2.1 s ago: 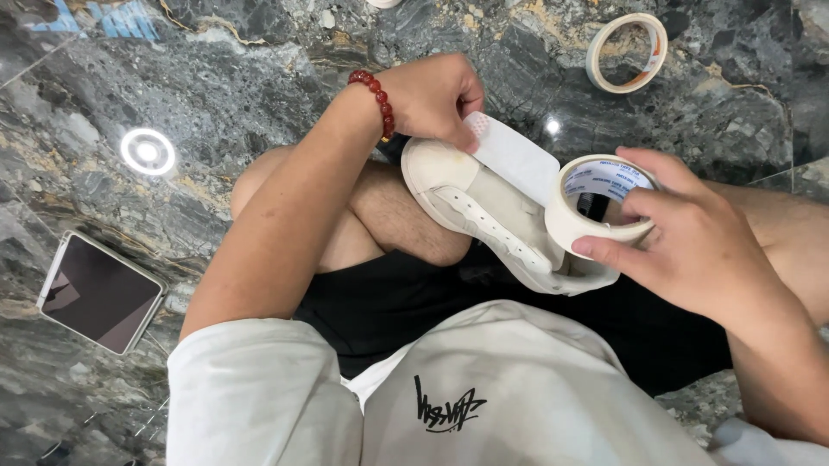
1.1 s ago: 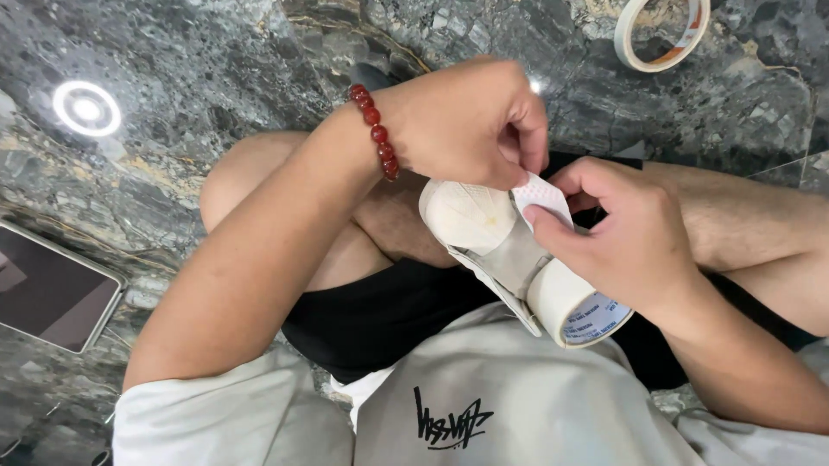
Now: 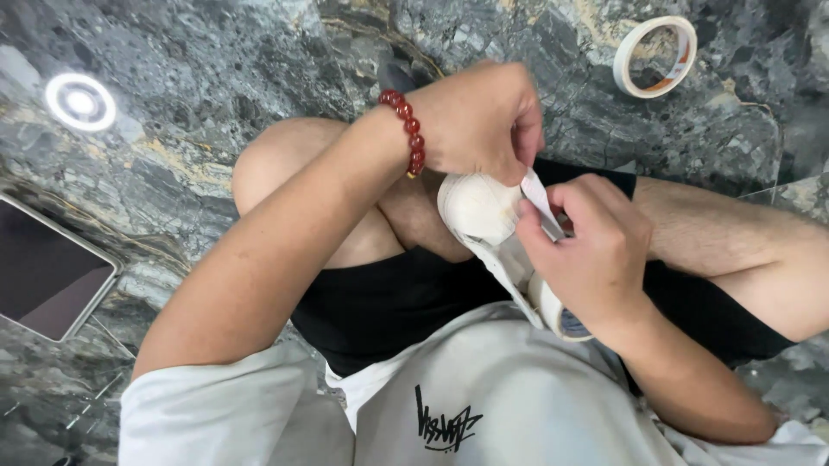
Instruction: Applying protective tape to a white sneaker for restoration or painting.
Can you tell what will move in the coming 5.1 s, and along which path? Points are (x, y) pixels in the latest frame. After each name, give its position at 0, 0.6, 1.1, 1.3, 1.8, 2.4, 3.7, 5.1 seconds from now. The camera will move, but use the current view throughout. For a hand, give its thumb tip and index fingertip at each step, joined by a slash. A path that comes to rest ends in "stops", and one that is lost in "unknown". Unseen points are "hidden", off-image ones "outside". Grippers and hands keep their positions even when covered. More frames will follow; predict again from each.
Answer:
white laceless Adidas sneaker: (503, 246) (534, 245) (527, 260) (522, 276) (523, 261) (572, 201) (597, 92) (566, 131)
wide masking tape roll: (566, 311) (574, 323) (580, 334) (583, 339) hidden hidden (663, 59) (640, 80)
left hand: (514, 185)/(519, 166) (508, 203)/(525, 191) (527, 192)/(543, 184) (521, 195)/(539, 183) (544, 208)/(543, 199) (581, 160)/(579, 151) (570, 103)/(568, 97) (550, 159)/(550, 144)
right hand: (525, 202)/(551, 210) (521, 221)/(544, 239) (550, 223)/(568, 231) (554, 226)/(578, 234) (538, 220)/(549, 200) (580, 194)/(617, 182) (591, 131)/(633, 94) (581, 186)/(604, 120)

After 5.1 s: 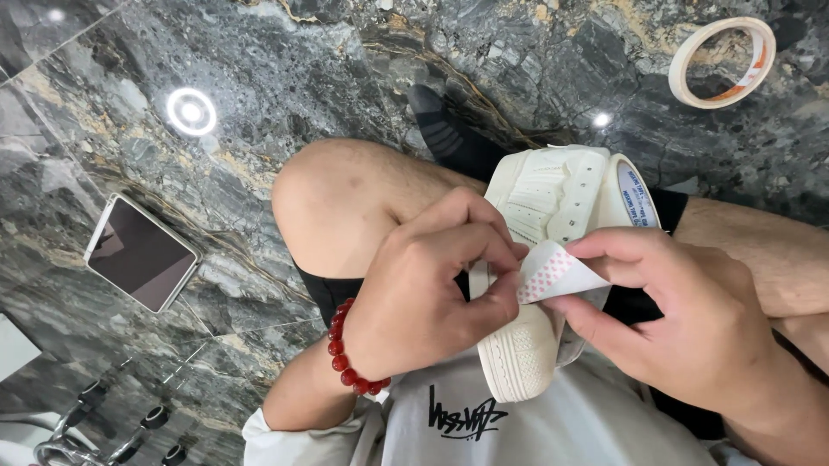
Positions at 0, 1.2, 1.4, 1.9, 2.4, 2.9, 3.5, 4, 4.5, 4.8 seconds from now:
white laceless Adidas sneaker: (538, 252) (517, 265) (526, 269) (511, 274) (510, 270) (522, 262) (523, 240) (513, 224) (506, 214) (512, 211)
wide masking tape roll: (628, 201) (602, 208) (611, 194) (594, 186) (624, 185) (634, 158) (635, 148) (620, 126) (615, 119) (619, 119)
left hand: (513, 285)/(512, 273) (518, 347)/(501, 321) (498, 321)/(490, 305) (481, 274)/(460, 265) (463, 272)/(450, 255) (485, 271)/(465, 267) (470, 245)/(470, 251) (489, 197)/(471, 202) (508, 144)/(488, 144) (507, 146)/(496, 150)
right hand: (558, 304)/(582, 243) (546, 328)/(533, 244) (546, 304)/(556, 220) (551, 244)/(579, 220) (551, 224)/(609, 215) (536, 198)/(589, 202) (532, 178)/(581, 194) (521, 160)/(568, 163) (530, 150)/(534, 140) (528, 149)/(534, 143)

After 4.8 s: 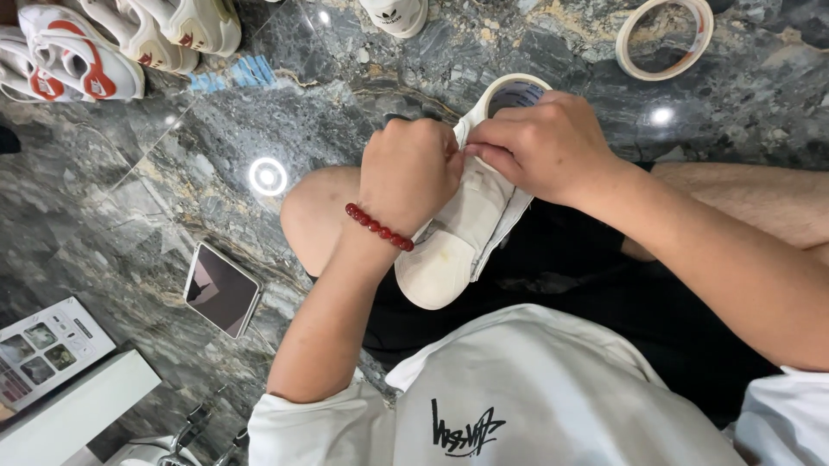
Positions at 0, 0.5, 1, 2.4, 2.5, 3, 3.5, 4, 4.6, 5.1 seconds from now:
white laceless Adidas sneaker: (471, 210) (473, 204) (483, 203) (503, 259) (537, 243) (549, 364) outside (569, 456) outside outside
wide masking tape roll: (514, 113) (517, 111) (527, 112) (551, 158) stops
left hand: (456, 152)/(448, 157) (460, 147)/(454, 147) (467, 149)/(457, 150) (446, 224)/(428, 169) (449, 278)/(442, 164) (434, 360)/(450, 303) (514, 408)/(558, 348) (536, 394)/(561, 339) (498, 451)/(495, 432) outside
right hand: (471, 153)/(478, 146) (470, 142)/(475, 141) (483, 128)/(486, 123) (640, 163)/(593, 121) (689, 171)/(650, 124) (731, 364)/(712, 290) (578, 423)/(565, 351) (584, 398)/(592, 363) (602, 460)/(599, 446) outside

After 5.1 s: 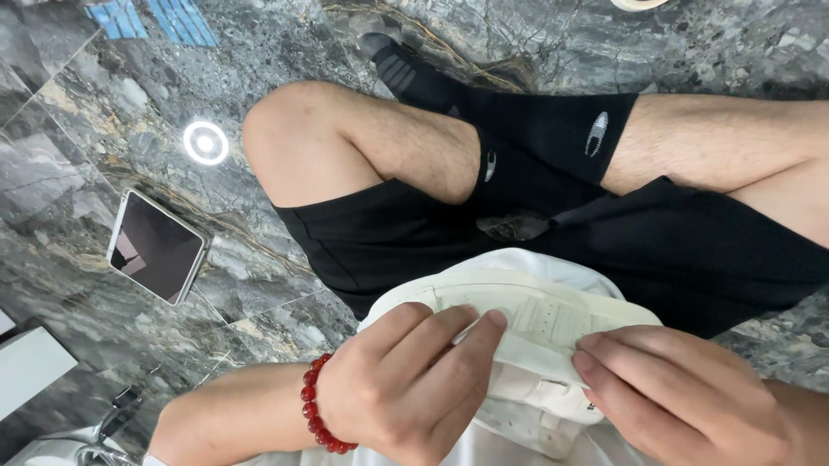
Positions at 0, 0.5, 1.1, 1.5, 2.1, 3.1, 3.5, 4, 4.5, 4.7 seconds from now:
white laceless Adidas sneaker: (525, 330) (512, 309) (512, 288) (501, 301) (512, 281) (410, 38) (410, 41) (410, 21) (411, 3) outside
wide masking tape roll: outside outside outside outside outside (515, 0) outside outside stops
left hand: (468, 363)/(469, 336) (477, 360)/(518, 354) (462, 331)/(489, 314) (416, 337)/(432, 336) (418, 306)/(446, 287) (417, 64)/(421, 49) (399, 22)/(407, 71) (411, 9)/(408, 58) (410, 13)/outside (419, 7)/outside
right hand: (582, 381)/(582, 363) (565, 375)/(562, 380) (546, 342)/(543, 334) (548, 353)/(551, 362) (555, 328)/(559, 334) (519, 52)/(527, 12) (518, 27)/(525, 3) outside outside outside

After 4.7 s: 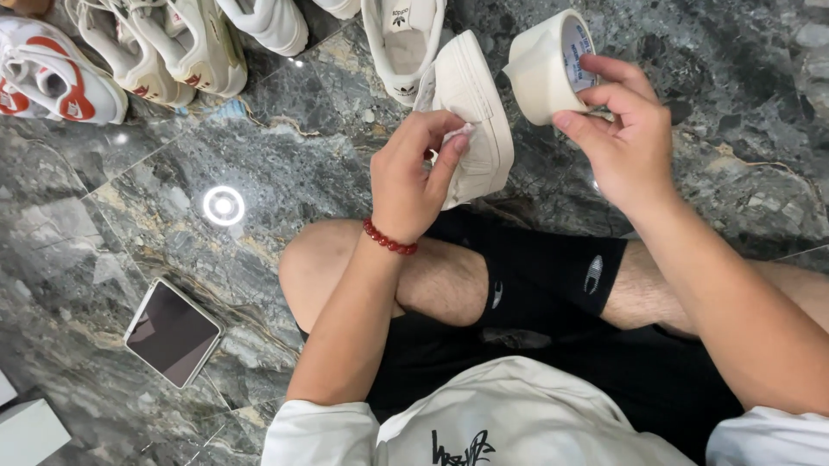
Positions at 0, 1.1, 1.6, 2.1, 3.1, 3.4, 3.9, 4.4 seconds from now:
white laceless Adidas sneaker: (466, 123) (463, 126) (477, 115) (475, 116) (486, 126) stops
wide masking tape roll: (553, 69) (560, 150) (517, 192) (512, 197) (516, 213) (520, 226) stops
left hand: (465, 135)/(457, 122) (465, 119)/(447, 108) (464, 145)/(468, 123) (478, 150)/(474, 148) (484, 151)/(477, 152) stops
right hand: (560, 115)/(567, 102) (579, 169)/(583, 170) (534, 195)/(535, 197) (509, 213)/(523, 214) (501, 208)/(509, 221) (498, 217)/(522, 188) (494, 216)/(509, 168) (493, 214)/(502, 170)

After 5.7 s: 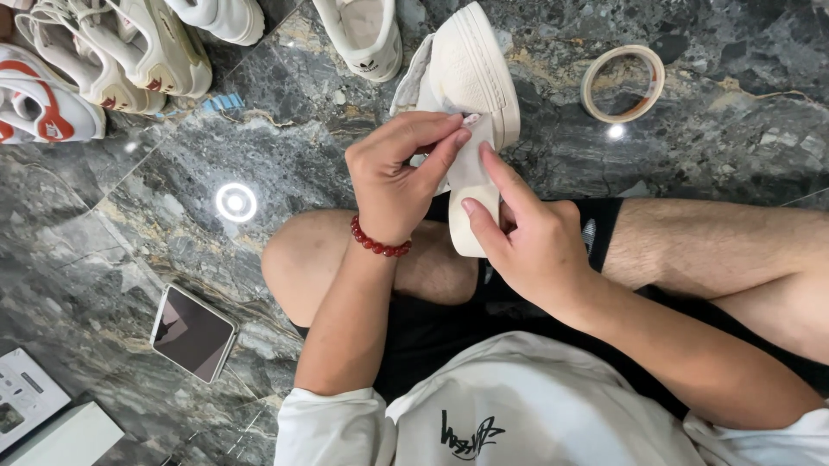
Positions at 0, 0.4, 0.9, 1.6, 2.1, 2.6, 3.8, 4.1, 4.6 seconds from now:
white laceless Adidas sneaker: (464, 97) (453, 89) (459, 90) (464, 90) (467, 92) (469, 92) (478, 90) stops
wide masking tape roll: (477, 214) (481, 214) (492, 209) (478, 208) (477, 208) (473, 206) (490, 201) (496, 200) (497, 199)
left hand: (460, 134)/(456, 118) (431, 116)/(439, 102) (460, 135)/(457, 110) (466, 116)/(456, 114) (468, 115)/(458, 114) (472, 108)/(457, 110) (483, 110)/(464, 94) (474, 113)/(464, 105) (489, 107)/(475, 102)
right hand: (469, 205)/(485, 145) (481, 209)/(489, 156) (506, 205)/(498, 174) (483, 202)/(486, 140) (478, 199)/(492, 116) (475, 194)/(489, 112) (490, 189)/(508, 98) (496, 183)/(510, 102) (488, 173)/(507, 96)

